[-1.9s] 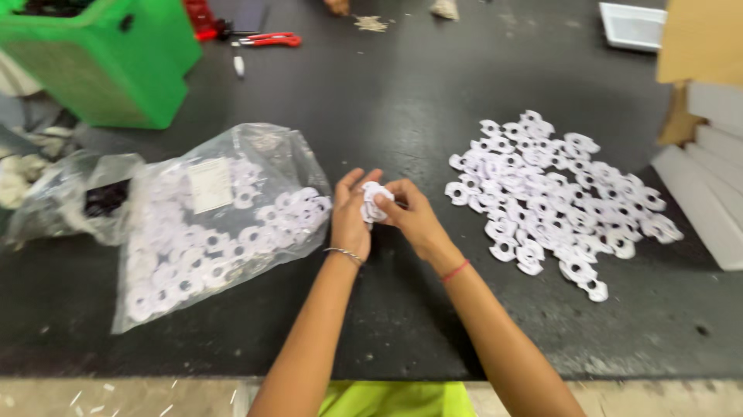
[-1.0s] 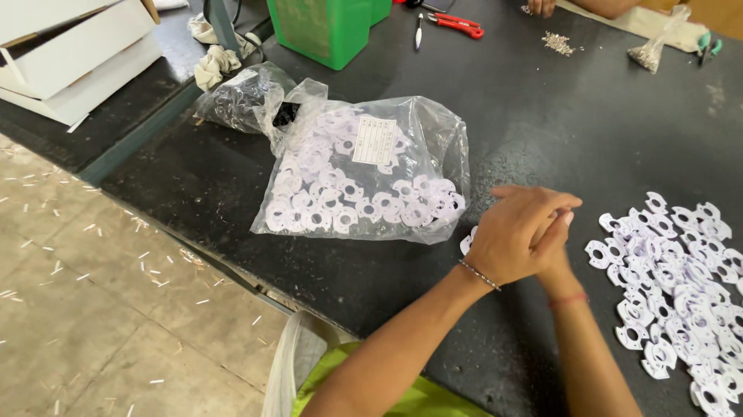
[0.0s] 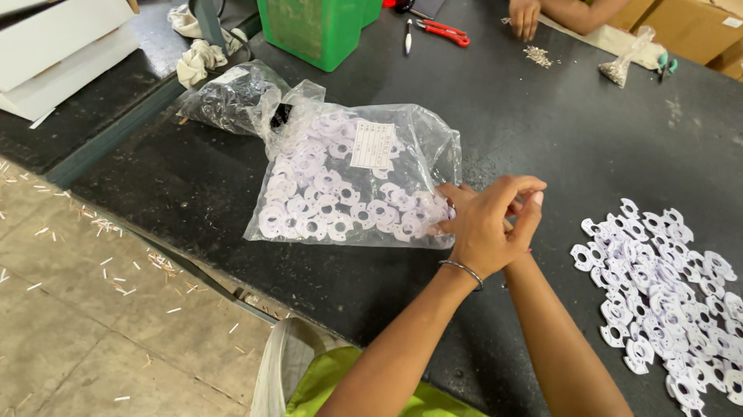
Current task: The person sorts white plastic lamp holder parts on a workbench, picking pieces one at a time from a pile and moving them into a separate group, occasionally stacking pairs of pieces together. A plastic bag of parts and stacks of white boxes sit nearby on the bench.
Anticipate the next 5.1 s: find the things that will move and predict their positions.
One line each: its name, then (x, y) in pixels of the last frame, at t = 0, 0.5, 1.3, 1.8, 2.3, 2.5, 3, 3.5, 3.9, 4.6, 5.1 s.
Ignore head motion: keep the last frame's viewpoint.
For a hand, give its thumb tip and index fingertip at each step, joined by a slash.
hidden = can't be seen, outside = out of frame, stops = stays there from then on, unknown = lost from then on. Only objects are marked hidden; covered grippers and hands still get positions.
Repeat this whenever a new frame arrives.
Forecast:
white plastic lamp holder part: hidden hidden (527, 240) (521, 229) (516, 220) (519, 226) (537, 245) (539, 248) hidden hidden hidden
white plastic lamp holder part: hidden hidden (533, 233) (561, 228) (560, 231) (548, 231) (539, 233) (543, 235) (697, 283) hidden hidden
left hand: (537, 198)/(538, 184) (510, 185)/(508, 175) (522, 226)/(518, 221) (515, 223)/(509, 214) (509, 216)/(505, 204) (514, 220)/(510, 208) (526, 233)/(531, 222) (539, 235)/(535, 202) (512, 207)/(509, 199) (479, 272)/(501, 240) (478, 277)/(494, 253)
right hand: (430, 231)/(439, 192) (488, 187)/(471, 186) (550, 236)/(534, 232) (575, 234)/(561, 232) (571, 236)/(560, 229) (562, 236)/(551, 231) (548, 237)/(546, 226) (554, 237)/(548, 222) (687, 276)/(711, 277) (638, 250)/(645, 249) (638, 246)/(640, 243)

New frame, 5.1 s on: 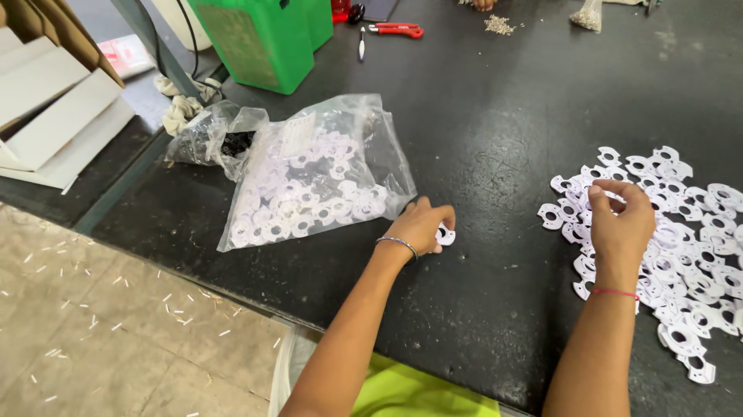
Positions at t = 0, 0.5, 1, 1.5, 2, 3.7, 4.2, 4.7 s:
pile of white plastic parts: (656, 243) (656, 243) (656, 243) (633, 238) (596, 211) (494, 211) (492, 186) (479, 202)
small stack of white plastic parts: (445, 234) (441, 217) hidden hidden hidden hidden hidden hidden
left hand: (437, 251)/(447, 225) (440, 230)/(449, 199) (396, 166)/(402, 148) (671, 406)/(702, 366) (592, 326)/(612, 293) (419, 155)/(406, 148) unknown
right hand: (594, 189)/(599, 185) (584, 192)/(587, 188) (561, 191)/(563, 187) (739, 267)/outside (647, 243)/(668, 229) (625, 143)/(660, 134) (539, 157)/(559, 139) (642, 179)/(682, 161)

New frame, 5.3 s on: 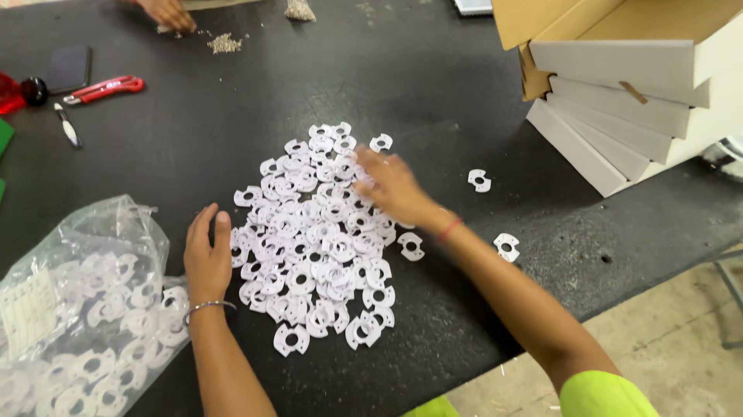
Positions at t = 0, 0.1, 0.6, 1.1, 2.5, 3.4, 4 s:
white plastic lamp holder part: hidden hidden hidden hidden hidden (439, 209) (485, 178)
white plastic lamp holder part: hidden hidden hidden hidden hidden (416, 221) (441, 191)
left hand: (223, 216)/(215, 207) (220, 217)/(214, 209) (229, 214)/(224, 209) (231, 211)/(227, 207) (231, 213)/(229, 212) stops
right hand: (363, 187)/(361, 158) (408, 181)/(409, 151) (390, 221)/(409, 183) (402, 186)/(398, 170) (409, 228)/(389, 231) (437, 222)/(423, 205) (412, 258)/(401, 254)

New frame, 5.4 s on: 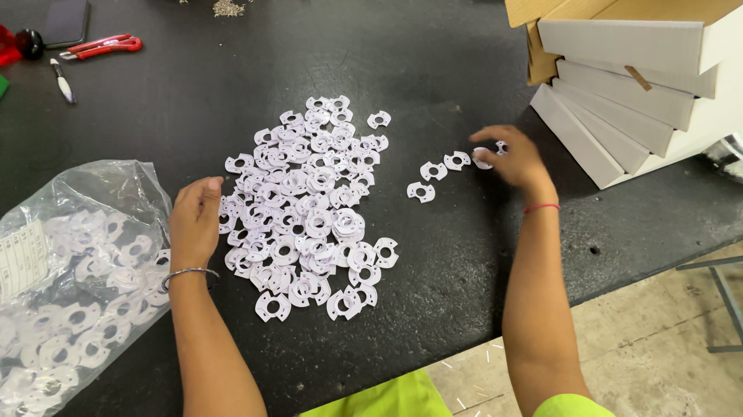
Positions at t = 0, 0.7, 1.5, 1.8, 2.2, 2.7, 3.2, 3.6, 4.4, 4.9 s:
white plastic lamp holder part: (483, 158) (504, 157) stops
white plastic lamp holder part: (433, 171) (457, 160) (477, 150) stops
white plastic lamp holder part: (385, 251) (385, 251) (428, 203) (436, 180) stops
white plastic lamp holder part: hidden hidden (366, 252) (362, 252) (434, 205) (423, 206) (395, 207) stops
white plastic lamp holder part: hidden (363, 273) (363, 273) (363, 273) (363, 273) (416, 224) (388, 220) stops
white plastic lamp holder part: hidden hidden hidden hidden hidden (357, 255) (357, 255) (432, 194) hidden hidden
white plastic lamp holder part: hidden hidden hidden hidden hidden hidden hidden hidden (371, 199) (435, 167)
right hand: (478, 156)/(477, 141) (437, 190)/(429, 167) (421, 206)/(414, 192) (373, 252)/(372, 236) (426, 208)/(419, 189) (424, 216)/(423, 202) (359, 270)/(347, 245) (430, 193)/(426, 183) (383, 220)/(369, 192) (368, 233)/(345, 216)

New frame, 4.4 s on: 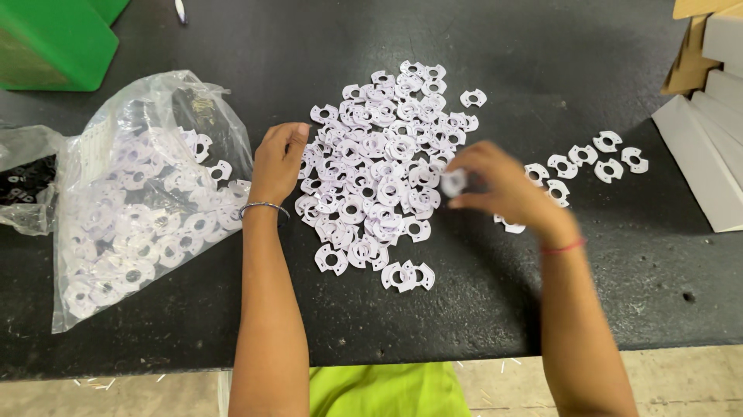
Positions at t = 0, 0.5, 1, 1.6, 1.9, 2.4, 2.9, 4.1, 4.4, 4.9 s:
white plastic lamp holder part: (454, 181) (531, 162) (531, 162) (531, 162) (531, 162) hidden hidden hidden hidden hidden
white plastic lamp holder part: hidden (424, 198) (503, 196) (604, 192) stops
white plastic lamp holder part: hidden hidden hidden (491, 162) (538, 173) hidden hidden hidden hidden hidden
right hand: (458, 205)/(451, 173) (438, 215)/(419, 191) (522, 156)/(510, 139) (494, 155)/(485, 145) (437, 185)/(437, 153) (490, 168)/(481, 158) (496, 175)/(465, 168) (497, 157)/(477, 148) (497, 150)/(466, 121) (522, 150)/(503, 142)

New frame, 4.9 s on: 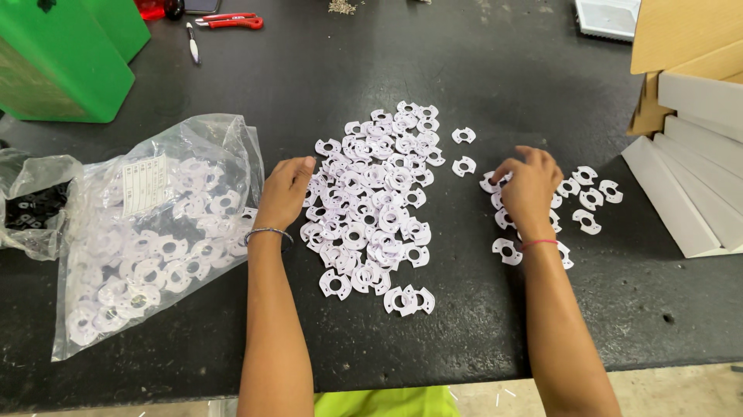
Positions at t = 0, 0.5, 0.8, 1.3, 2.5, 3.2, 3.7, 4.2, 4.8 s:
white plastic lamp holder part: (463, 136) (463, 136) (485, 148) (498, 152) hidden hidden hidden hidden hidden
left hand: (310, 160)/(307, 161) (307, 159)/(306, 160) (305, 158)/(304, 159) (305, 158)/(305, 159) (306, 157)/(305, 159) (306, 156)/(306, 158) (307, 154)/(308, 158) (305, 151)/(308, 157) (300, 148)/(307, 158)
right hand: (510, 181)/(493, 174) (502, 167)/(484, 148) (491, 147)/(484, 141) (498, 166)/(495, 164) (494, 184)/(502, 166) (485, 151)/(471, 139) (464, 137)/(453, 125) (438, 118)/(428, 102) (476, 125)/(468, 116)

